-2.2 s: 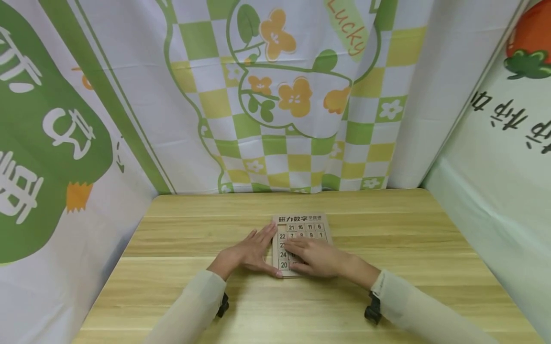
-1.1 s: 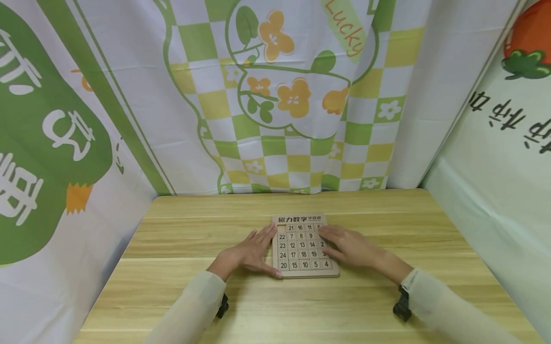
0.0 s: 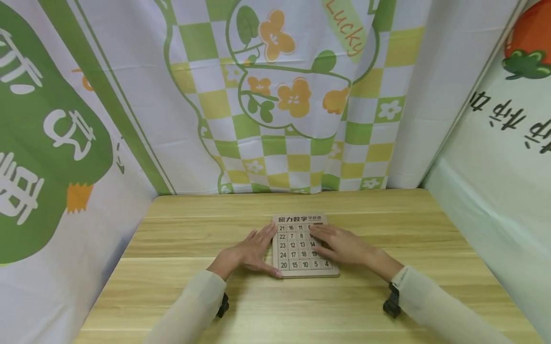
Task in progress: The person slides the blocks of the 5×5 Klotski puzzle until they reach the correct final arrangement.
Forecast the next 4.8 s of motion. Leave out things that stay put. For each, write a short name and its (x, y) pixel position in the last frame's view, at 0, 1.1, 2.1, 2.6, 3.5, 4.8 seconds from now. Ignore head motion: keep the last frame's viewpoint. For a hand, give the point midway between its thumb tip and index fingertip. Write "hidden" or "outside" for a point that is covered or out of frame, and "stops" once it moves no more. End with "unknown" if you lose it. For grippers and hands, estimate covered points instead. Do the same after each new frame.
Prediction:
wooden tile numbered 4: (326, 264) (326, 264) (324, 254) stops
right hand: (315, 238) (331, 259) (330, 263) (330, 262) (307, 272) (313, 275)

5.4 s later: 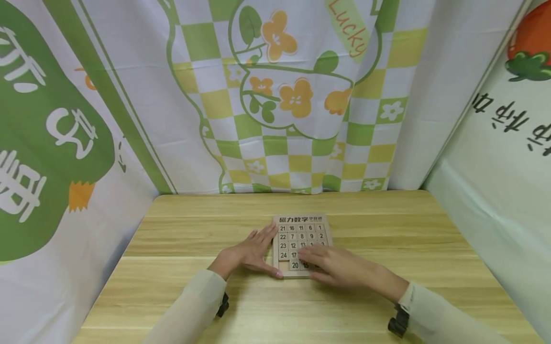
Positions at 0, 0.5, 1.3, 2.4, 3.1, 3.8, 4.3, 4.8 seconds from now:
right hand: (307, 263) (295, 248) (285, 246) (306, 245) (325, 237) (315, 238) (318, 239) (327, 245)

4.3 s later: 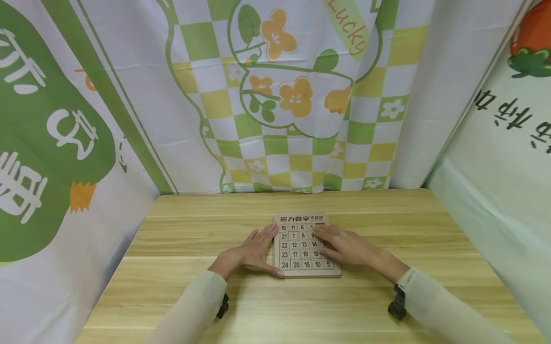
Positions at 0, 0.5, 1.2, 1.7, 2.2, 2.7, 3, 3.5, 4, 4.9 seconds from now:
wooden tile numbered 5: (328, 265) (328, 265) (327, 263) (327, 260) (325, 253) stops
right hand: (319, 238) (328, 244) (333, 270) (333, 270) (330, 261) (328, 261) (321, 264) (303, 271) (294, 275) (307, 271)

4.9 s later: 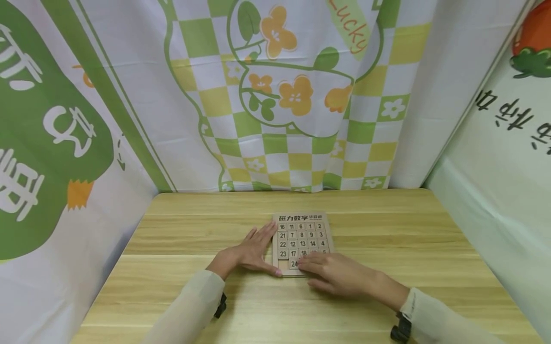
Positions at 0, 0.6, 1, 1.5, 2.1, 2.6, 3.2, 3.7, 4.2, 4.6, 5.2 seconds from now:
right hand: (306, 271) (300, 250) (293, 241) (288, 238) (288, 251) (289, 253) (307, 247) (323, 238) (326, 236) (323, 236) (317, 237)

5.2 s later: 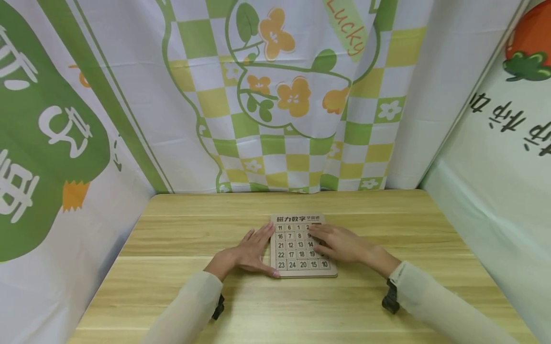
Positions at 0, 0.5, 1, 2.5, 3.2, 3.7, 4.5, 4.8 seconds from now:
wooden tile numbered 10: (325, 265) (325, 265) (325, 265) (322, 254) stops
right hand: (315, 237) (318, 239) (328, 253) (327, 264) (321, 266) (304, 274) (292, 277) (303, 275)

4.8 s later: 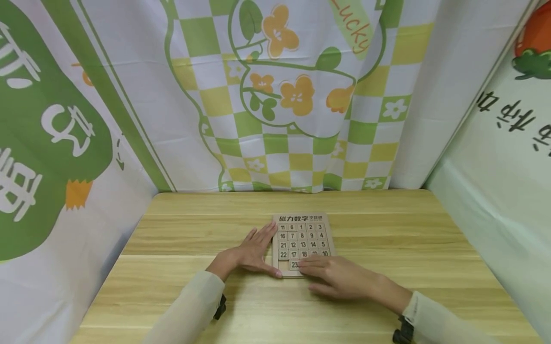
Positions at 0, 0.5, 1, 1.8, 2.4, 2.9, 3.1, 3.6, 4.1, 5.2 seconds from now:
right hand: (306, 276) (310, 276) (305, 265) (289, 242) (287, 244) (287, 253) (288, 253) (292, 251) (311, 243) (323, 237)

